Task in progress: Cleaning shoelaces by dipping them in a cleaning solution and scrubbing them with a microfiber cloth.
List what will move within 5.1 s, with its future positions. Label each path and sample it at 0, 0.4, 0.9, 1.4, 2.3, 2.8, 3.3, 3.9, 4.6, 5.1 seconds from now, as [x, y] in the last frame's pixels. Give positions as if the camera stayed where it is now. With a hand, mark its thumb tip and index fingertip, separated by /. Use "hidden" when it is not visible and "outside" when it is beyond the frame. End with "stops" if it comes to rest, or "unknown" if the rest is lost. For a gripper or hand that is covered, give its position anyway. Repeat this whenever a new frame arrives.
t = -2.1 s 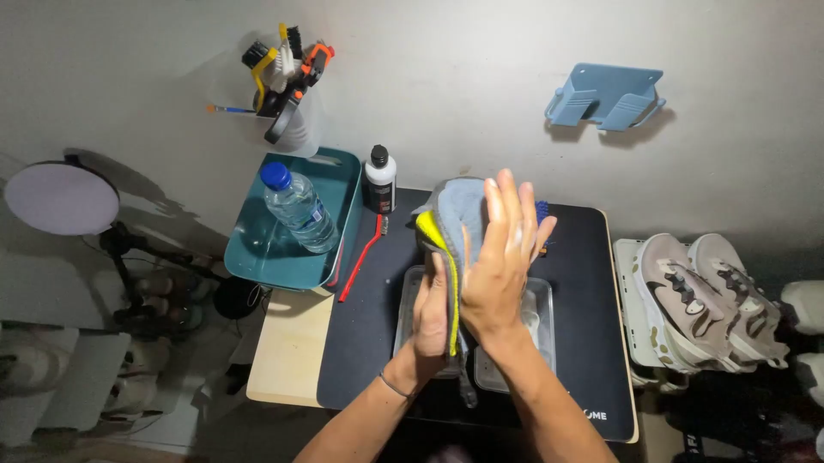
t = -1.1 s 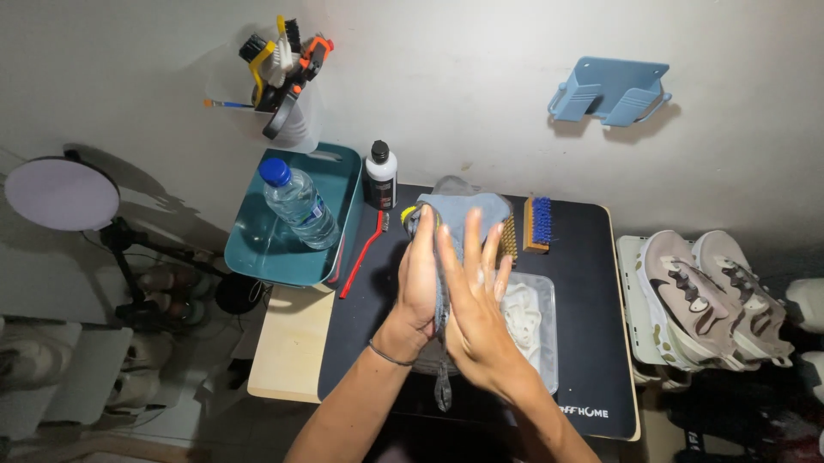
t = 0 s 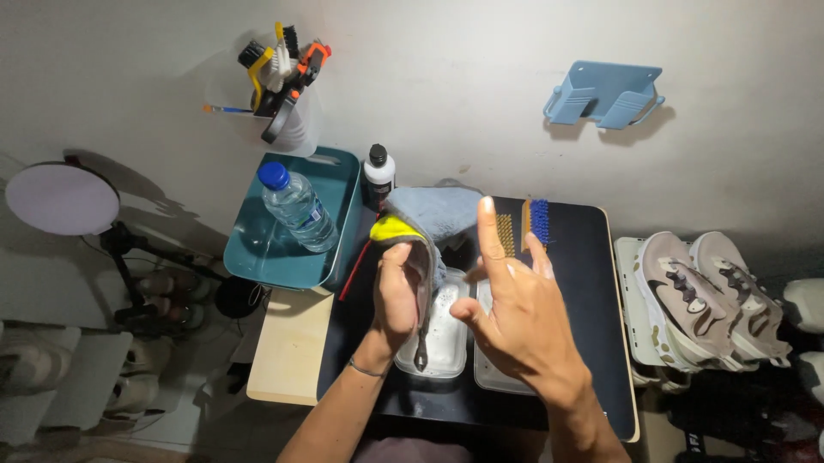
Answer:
grey and yellow microfiber cloth: [425, 229] [472, 249] [436, 233] [451, 273] [421, 244] [454, 254] [486, 237] [437, 262] [431, 280] [474, 239]
left hand: [410, 227]/[431, 247] [467, 261]/[471, 270] [426, 247]/[408, 247] [404, 231]/[438, 214] [405, 230]/[438, 224] [440, 245]/[452, 235] [396, 262]/[458, 233] [376, 240]/[428, 203] [489, 287]/[504, 245] [478, 297]/[492, 267]
right hand: [447, 318]/[489, 205] [473, 328]/[456, 205] [624, 281]/[524, 192] [573, 249]/[520, 181] [416, 317]/[434, 232] [503, 259]/[463, 192] [489, 232]/[494, 211] [482, 246]/[493, 219] [406, 305]/[406, 263] [462, 236]/[467, 211]

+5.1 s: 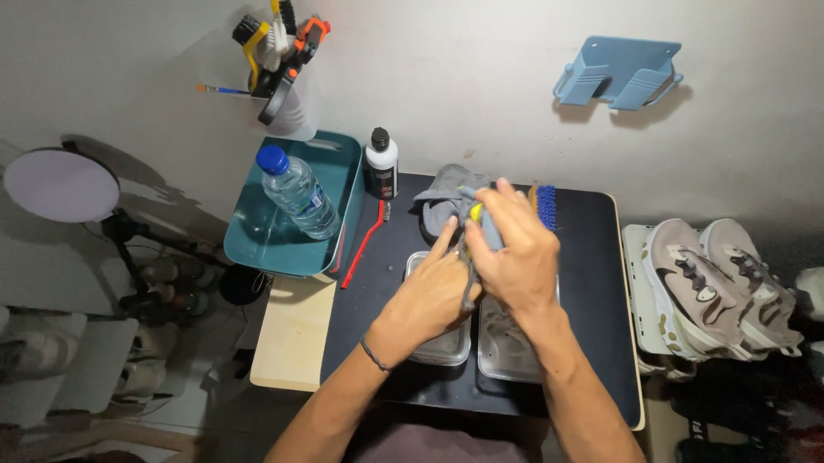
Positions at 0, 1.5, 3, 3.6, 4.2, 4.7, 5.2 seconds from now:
grey and yellow microfiber cloth: [479, 228] [444, 257] [447, 226] [434, 252] [438, 197] [444, 180] [438, 203]
left hand: [482, 287]/[497, 256] [406, 220]/[448, 207] [422, 233]/[449, 228] [426, 243]/[439, 224] [423, 205]/[424, 185] [419, 209]/[413, 184] [429, 237]/[426, 213]
right hand: [467, 224]/[472, 198] [518, 236]/[451, 238] [412, 260]/[422, 204] [437, 273]/[434, 232] [453, 208]/[451, 208] [455, 198]/[445, 198] [506, 229]/[472, 218]

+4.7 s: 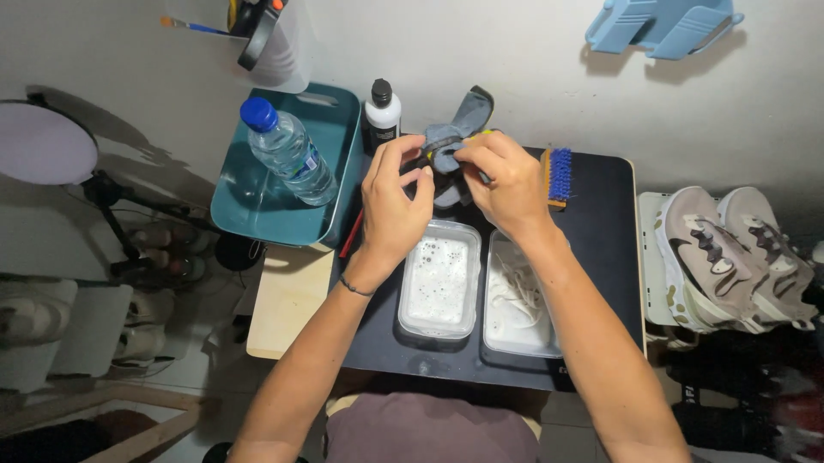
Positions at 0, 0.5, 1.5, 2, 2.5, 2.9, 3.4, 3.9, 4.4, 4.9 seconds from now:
grey and yellow microfiber cloth: [456, 139] [445, 165] stops
white shoelaces: [516, 289] [516, 289] [522, 278] [521, 281] [509, 269] [481, 261] [481, 251] [476, 272] [480, 282] [479, 272]
clear plastic tub with squarer corners: [524, 293] [524, 293] [524, 293] [524, 293] [526, 292] [502, 285] [493, 280] stops
clear plastic tub with rounded corners: [439, 279] [439, 279] [439, 279] [439, 279] [441, 279] [423, 278] [417, 271] stops
left hand: [428, 172]/[422, 142] [439, 203]/[435, 176] [412, 292]/[407, 276] [444, 307]/[441, 297] [498, 255]/[505, 235] [470, 247]/[475, 226] [455, 247]/[468, 220] [453, 262]/[467, 235] [465, 278]/[483, 256] [458, 267]/[474, 243]
right hand: [468, 159]/[456, 159] [524, 195]/[487, 182] [522, 292]/[524, 266] [514, 287]/[510, 267] [507, 299]/[493, 285] [480, 292]/[467, 280] [503, 278]/[484, 266] [496, 297]/[493, 283] [486, 300]/[477, 290] [494, 296]/[479, 273]

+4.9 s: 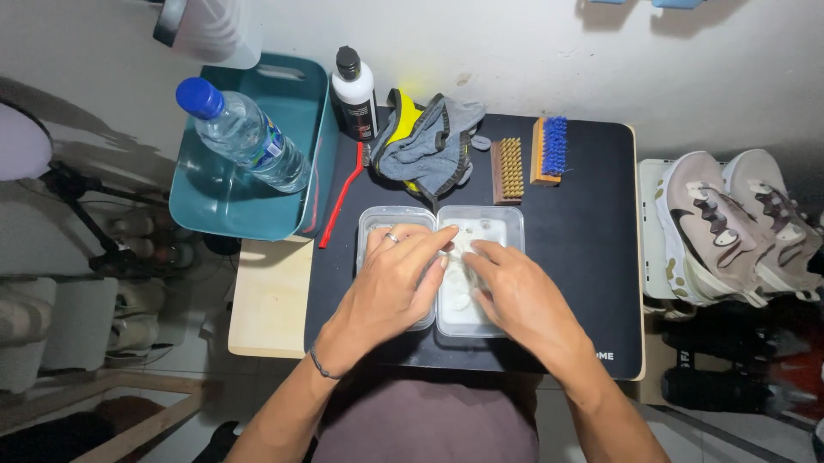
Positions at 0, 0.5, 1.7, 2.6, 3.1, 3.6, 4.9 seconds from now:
right hand: [483, 285]/[466, 262] [484, 268]/[472, 250] [481, 265]/[477, 251] [465, 284]/[456, 267] [476, 288]/[461, 259] [479, 265]/[477, 244] [486, 268]/[478, 257]

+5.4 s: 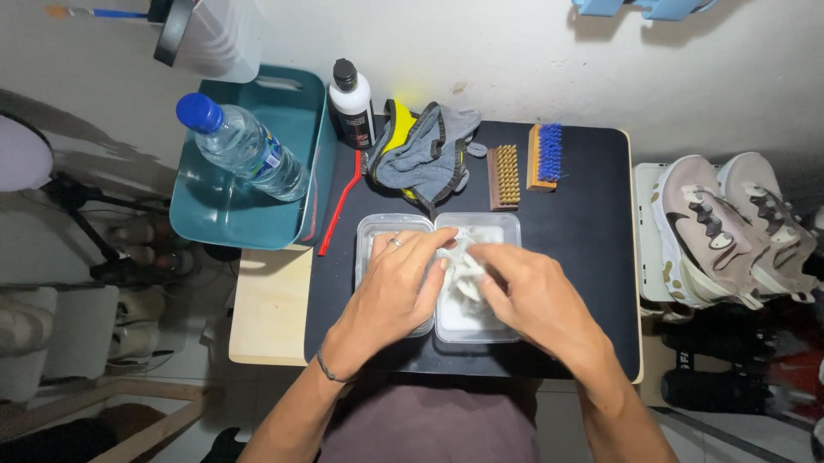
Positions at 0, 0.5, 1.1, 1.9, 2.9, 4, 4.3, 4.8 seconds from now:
white shoelaces: [463, 268] [455, 268] [461, 263] [480, 269] [516, 279] [529, 260] [483, 271] [472, 270]
left hand: [441, 264]/[457, 237] [438, 264]/[453, 235] [441, 266]/[456, 237] [448, 265]/[476, 231] [533, 267]/[559, 225] [477, 219]/[511, 275] [475, 222]/[508, 245] [482, 241]/[492, 241]
right hand: [487, 281]/[472, 262] [474, 290]/[466, 275] [475, 285]/[471, 273] [505, 261]/[506, 255] [521, 275]/[535, 289] [547, 253]/[540, 247] [503, 281]/[490, 271] [480, 309]/[470, 297]

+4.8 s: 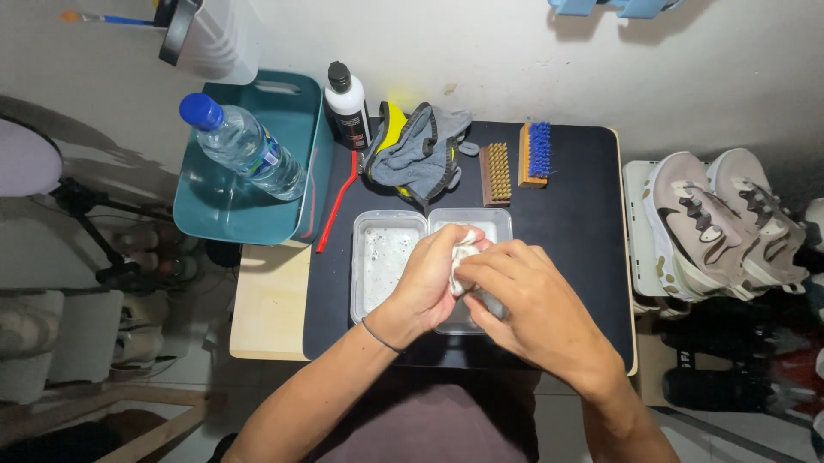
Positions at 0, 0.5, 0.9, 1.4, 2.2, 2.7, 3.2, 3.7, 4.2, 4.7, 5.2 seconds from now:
white shoelaces: [463, 260] [469, 254] [489, 266] hidden hidden [467, 259] [472, 258] hidden hidden hidden hidden
left hand: [474, 232]/[485, 234] [473, 209]/[483, 243] [494, 211]/[491, 267] [487, 230]/[494, 286] [471, 214]/[470, 260] [472, 227]/[495, 213] [443, 211]/[492, 215] [430, 214]/[472, 200] [429, 218]/[467, 208] [429, 216]/[472, 213] [432, 216]/[474, 212]
right hand: [471, 295]/[460, 282] [484, 267]/[499, 267] [499, 227]/[505, 247] [529, 220]/[511, 254] [532, 220]/[504, 248] [534, 230]/[511, 234] [465, 259]/[455, 232] [533, 205]/[508, 259] [504, 200]/[508, 253] [513, 188]/[518, 242] [512, 177]/[520, 237]

